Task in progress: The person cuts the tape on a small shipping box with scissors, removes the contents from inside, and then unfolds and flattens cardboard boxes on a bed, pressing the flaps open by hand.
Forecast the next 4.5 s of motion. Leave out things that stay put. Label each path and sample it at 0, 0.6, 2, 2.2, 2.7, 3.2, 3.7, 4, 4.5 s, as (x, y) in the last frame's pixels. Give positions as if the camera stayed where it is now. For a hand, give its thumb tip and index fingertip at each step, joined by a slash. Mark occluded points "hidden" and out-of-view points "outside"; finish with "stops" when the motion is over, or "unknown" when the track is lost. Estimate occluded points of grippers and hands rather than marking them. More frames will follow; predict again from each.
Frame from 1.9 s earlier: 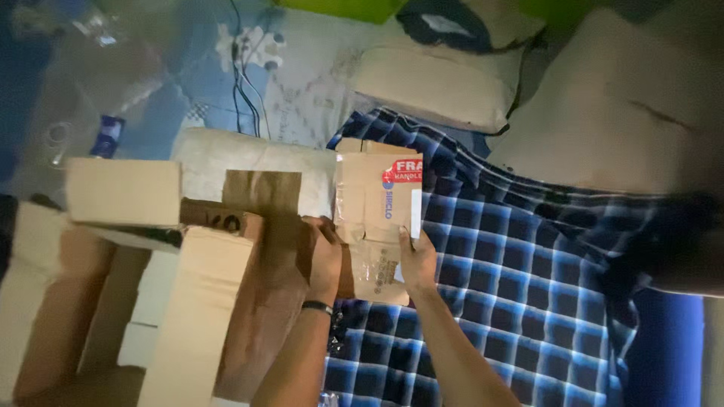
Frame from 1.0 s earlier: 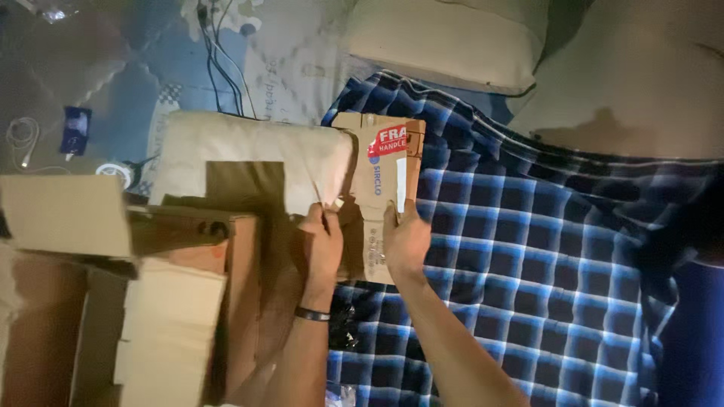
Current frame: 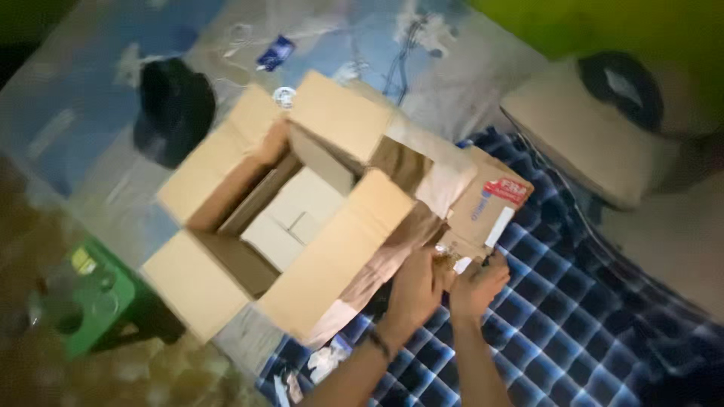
flattened cardboard box with red fragile sticker: (481, 215) (442, 233) stops
small cardboard box with white shipping label: (292, 213) (265, 224) (261, 226) (260, 214) (307, 233) (438, 389) outside outside outside
left hand: (442, 268)/(436, 261) (305, 307)/(292, 284) (314, 313)/(307, 297) (318, 319)/(308, 301) (330, 346)/(316, 277) (392, 406)/(365, 357) outside outside outside
right hand: (477, 255)/(491, 247) (322, 185)/(340, 172) (366, 160)/(368, 150) (384, 147)/(387, 136) (471, 276)/(453, 235) outside outside outside outside

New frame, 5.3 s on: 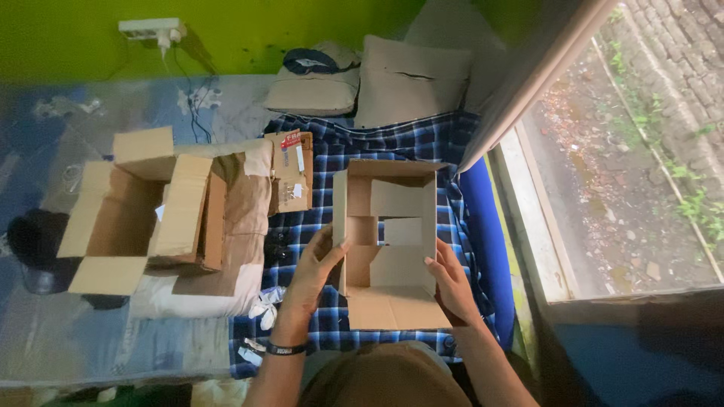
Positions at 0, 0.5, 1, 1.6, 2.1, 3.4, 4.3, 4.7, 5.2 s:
small cardboard box with white shipping label: (390, 243) (383, 235) (372, 244) (380, 247) (385, 253) (384, 255) (383, 250) (359, 256) (367, 254)
left hand: (347, 244)/(342, 223) (382, 225)/(391, 223) (325, 228)/(340, 218) (320, 225)/(340, 219) (325, 227)/(344, 222) (321, 228)/(349, 222) (323, 244)/(347, 243) (314, 248)/(329, 243) (312, 249)/(327, 242)
right hand: (428, 259)/(426, 237) (389, 284)/(426, 242) (406, 277)/(411, 252) (423, 259)/(436, 234) (407, 284)/(422, 240) (391, 273)/(402, 248) (401, 274)/(405, 248) (404, 279)/(412, 241) (408, 281)/(394, 254)

